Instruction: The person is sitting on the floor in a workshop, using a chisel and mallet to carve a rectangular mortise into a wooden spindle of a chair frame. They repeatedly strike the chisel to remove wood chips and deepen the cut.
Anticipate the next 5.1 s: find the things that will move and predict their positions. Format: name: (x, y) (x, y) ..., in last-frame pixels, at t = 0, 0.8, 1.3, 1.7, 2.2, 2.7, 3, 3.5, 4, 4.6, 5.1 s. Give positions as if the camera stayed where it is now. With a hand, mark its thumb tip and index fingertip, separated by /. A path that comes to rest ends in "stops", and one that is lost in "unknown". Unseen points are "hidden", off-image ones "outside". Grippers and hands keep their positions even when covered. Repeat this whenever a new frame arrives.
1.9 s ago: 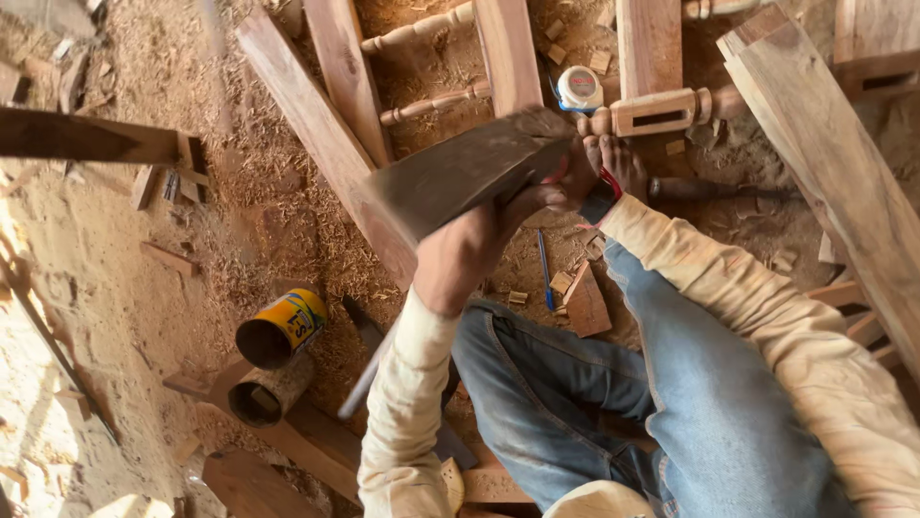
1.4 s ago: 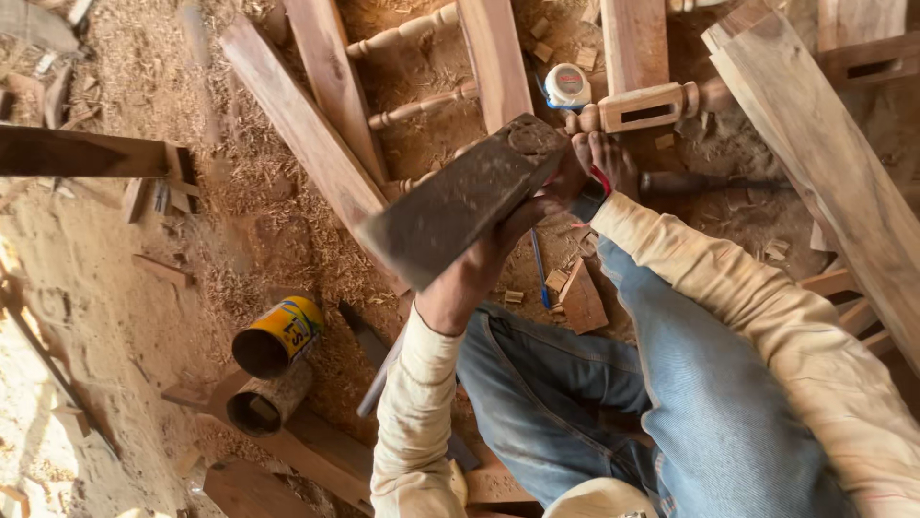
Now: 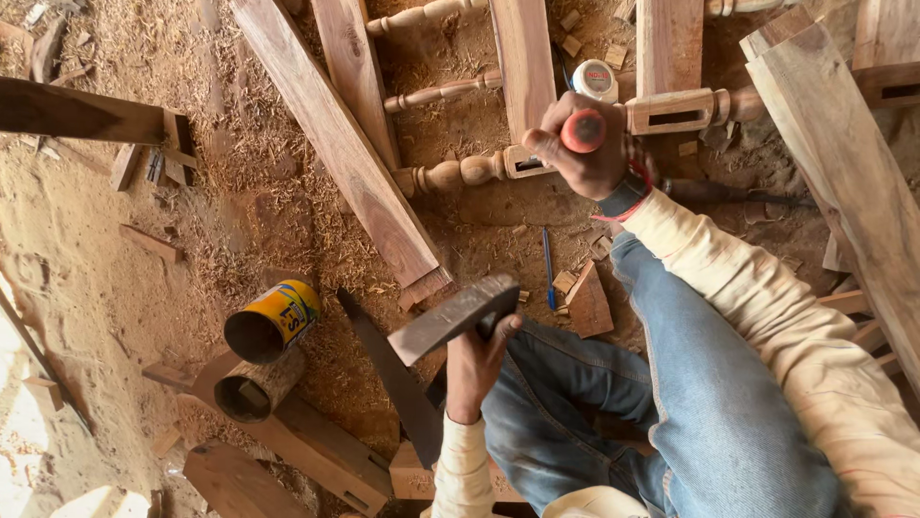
steel adze-style hammer: (457, 319) (467, 317) (471, 314) (471, 312) (473, 309) (475, 306) (481, 305) (482, 304) (483, 303) (472, 304) (474, 309)
orange-handled wide chisel: (579, 135) (569, 204) (783, 163) (720, 235) (721, 237) (725, 244) stops
wooden-handled narrow chisel: (736, 194) (736, 194) (736, 194) (736, 194) (736, 194) (729, 200) (763, 183) (570, 136) (550, 172) (569, 164) (436, 195)
left hand: (518, 324)/(496, 303) (521, 325)/(493, 311) (521, 322)/(495, 311) (522, 318)/(495, 314) (522, 318)/(494, 314) (524, 314)/(498, 314) (529, 313)/(501, 313) (530, 313)/(502, 316) (515, 326)/(533, 303) (521, 310)/(494, 309) (523, 318)/(500, 317)
right hand: (533, 135)/(551, 142) (546, 221)/(561, 216) (747, 146)/(786, 135) (679, 224)/(686, 205) (684, 231)/(694, 209) (706, 212)/(704, 175) (741, 172)/(765, 164) (587, 111)/(595, 109) (551, 185)/(557, 186) (573, 172)/(578, 175) (434, 229)/(439, 198)

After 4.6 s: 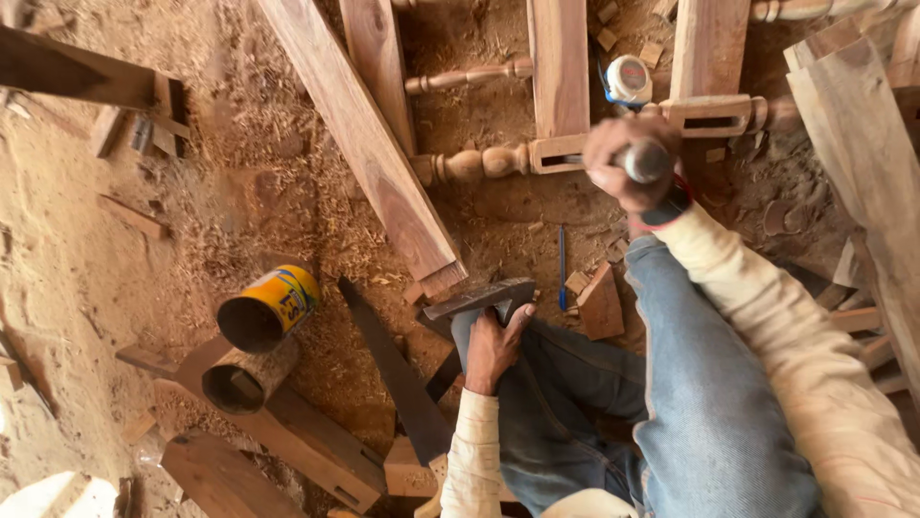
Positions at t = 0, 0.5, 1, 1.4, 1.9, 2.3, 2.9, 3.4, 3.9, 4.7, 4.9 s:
steel adze-style hammer: (480, 299) (482, 305) (478, 309) (485, 305) (488, 318) (487, 321) (492, 295) (494, 288) stops
wooden-handled narrow chisel: (621, 161) (462, 186) (448, 172) (597, 32) (824, 169) (819, 180) (807, 190) (810, 208) stops
left hand: (532, 308)/(502, 305) (533, 316)/(506, 314) (531, 318)/(504, 311) (534, 314)/(514, 308) (541, 326)/(506, 316) (539, 325)/(504, 318) (538, 306)/(510, 309) (540, 295)/(508, 297) stops
right hand: (607, 170)/(611, 173) (451, 221)/(456, 188) (459, 183)/(456, 172) (590, 123)/(614, 95) (620, 189)/(634, 175) (615, 178)/(625, 157) (712, 201)/(711, 168) (709, 230)/(708, 211) (709, 254)/(717, 228) (580, 182)/(579, 139) (583, 193)/(582, 143)

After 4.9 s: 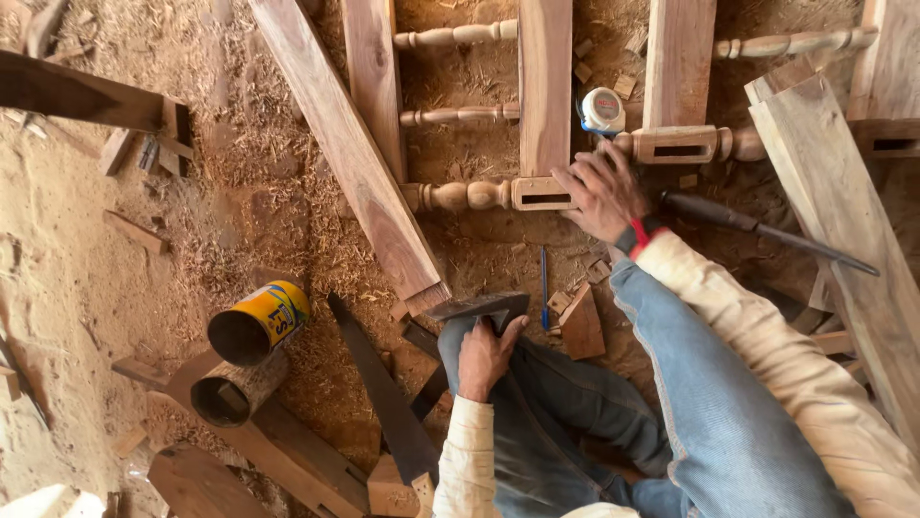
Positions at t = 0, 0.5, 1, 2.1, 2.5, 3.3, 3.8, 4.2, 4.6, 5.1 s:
steel adze-style hammer: (480, 308) (479, 313) (479, 314) (446, 411) (491, 289) (532, 249) (520, 248) (528, 241) (531, 276) (456, 319)
orange-handled wide chisel: (709, 281) (707, 283) (799, 248) (576, 215) hidden hidden hidden hidden hidden (570, 181)
left hand: (524, 319)/(493, 320) (524, 323)/(492, 321) (524, 325)/(494, 322) (545, 386)/(527, 344) (571, 301)/(561, 263) (570, 251)/(577, 218) (561, 255)/(560, 219) (577, 250)/(569, 211) (566, 257)/(551, 218) (546, 303)/(521, 261)
right hand: (562, 217)/(560, 171) (684, 284)/(684, 254) (754, 247)/(767, 239) (540, 207)/(558, 212) (558, 199)/(550, 188) (534, 224)/(521, 207) (535, 234)/(517, 214) (558, 238)/(531, 222) (522, 224)/(530, 212) (538, 181)/(556, 188)

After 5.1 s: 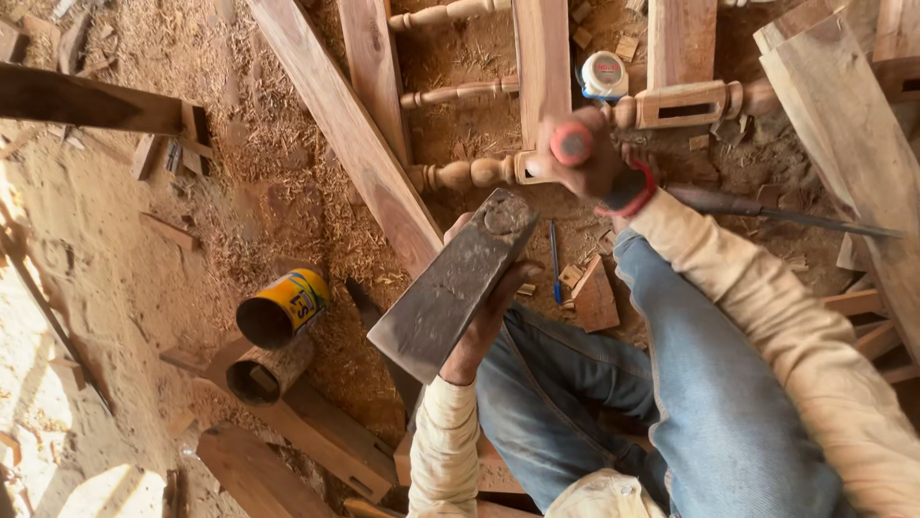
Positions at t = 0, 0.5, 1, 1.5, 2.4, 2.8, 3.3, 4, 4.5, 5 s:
steel adze-style hammer: (454, 285) (453, 307) (404, 387) (397, 352) (477, 262) (454, 269) (417, 331) (381, 415) (380, 447) (390, 328)
orange-handled wide chisel: (569, 147) (563, 178) (541, 183) (532, 179) (559, 155) (574, 141) (562, 170) (526, 189) stops
left hand: (541, 265)/(515, 226) (538, 287)/(516, 248) (533, 303)/(493, 253) (541, 257)/(521, 211) (559, 241)/(524, 187) (530, 266)/(496, 226) (502, 295)/(471, 261) (513, 359)/(453, 285) (513, 370)/(466, 300) (520, 314)/(491, 266)
right hand: (538, 149)/(556, 155) (530, 182)/(547, 188) (513, 189)/(532, 186) (516, 204)/(521, 192) (511, 202)/(504, 186) (540, 148)/(551, 155) (523, 182)/(545, 187) (502, 202)/(527, 198) (506, 204)/(533, 199) (508, 208)/(520, 197)

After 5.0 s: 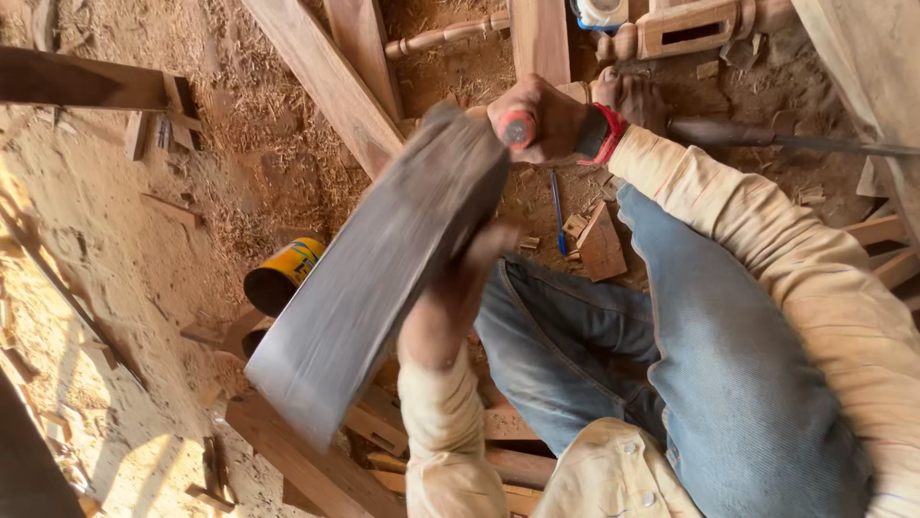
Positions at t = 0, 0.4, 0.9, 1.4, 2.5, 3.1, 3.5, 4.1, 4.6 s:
steel adze-style hammer: (385, 270) (439, 176) (454, 184) (444, 211) (449, 263) (447, 168) (369, 311) (467, 304) (452, 259)
orange-handled wide chisel: (517, 129) (530, 126) (527, 135) (523, 146) (547, 143) (571, 122) (588, 107) (530, 151) (519, 141)
left hand: (517, 247)/(484, 200) (526, 185)/(501, 147) (534, 181)/(500, 139) (515, 203)/(488, 185) (513, 249)/(493, 237) (532, 162)/(503, 126) (459, 257)/(445, 229) (543, 234)/(483, 181) (530, 183)/(494, 128)
right hand: (505, 152)/(517, 139) (503, 151)/(503, 124) (507, 152)/(505, 139) (494, 162)/(494, 145) (508, 148)/(531, 144) (515, 145)/(516, 134) (558, 131)/(577, 129) (507, 169)/(521, 153) (518, 173)/(510, 162)

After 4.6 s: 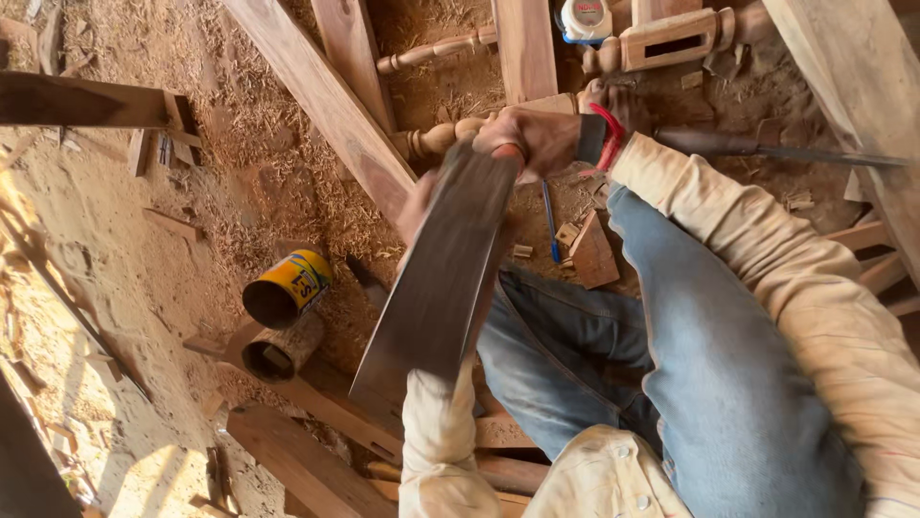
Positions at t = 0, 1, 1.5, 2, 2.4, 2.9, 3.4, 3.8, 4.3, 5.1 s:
steel adze-style hammer: (438, 273) (389, 319) (413, 302) (465, 225) (438, 289) (476, 314) (465, 300) (466, 297) (472, 288) (475, 285)
orange-handled wide chisel: (510, 151) (589, 101) (527, 153) (513, 139) (503, 128) (613, 21) outside outside stops
wooden-handled narrow chisel: (769, 151) (769, 151) (769, 151) (769, 151) (769, 151) (769, 151) (769, 151) (753, 153) (519, 59) (496, 123)
left hand: (512, 198)/(477, 145) (489, 281)/(427, 240) (504, 272)/(460, 225) (549, 204)/(507, 153) (525, 262)/(481, 223) (524, 308)/(511, 295) (518, 299)/(496, 283) (517, 295)/(501, 278) (525, 294)/(502, 276) (526, 290)/(503, 276)
right hand: (509, 184)/(501, 173) (554, 132)/(569, 124) (506, 168)/(519, 163) (485, 173)/(499, 153) (493, 138)/(500, 131) (551, 65)/(572, 30) (680, 39)/(651, 24) (652, 130)/(655, 118) (551, 89)/(560, 59) (501, 157)/(514, 154)

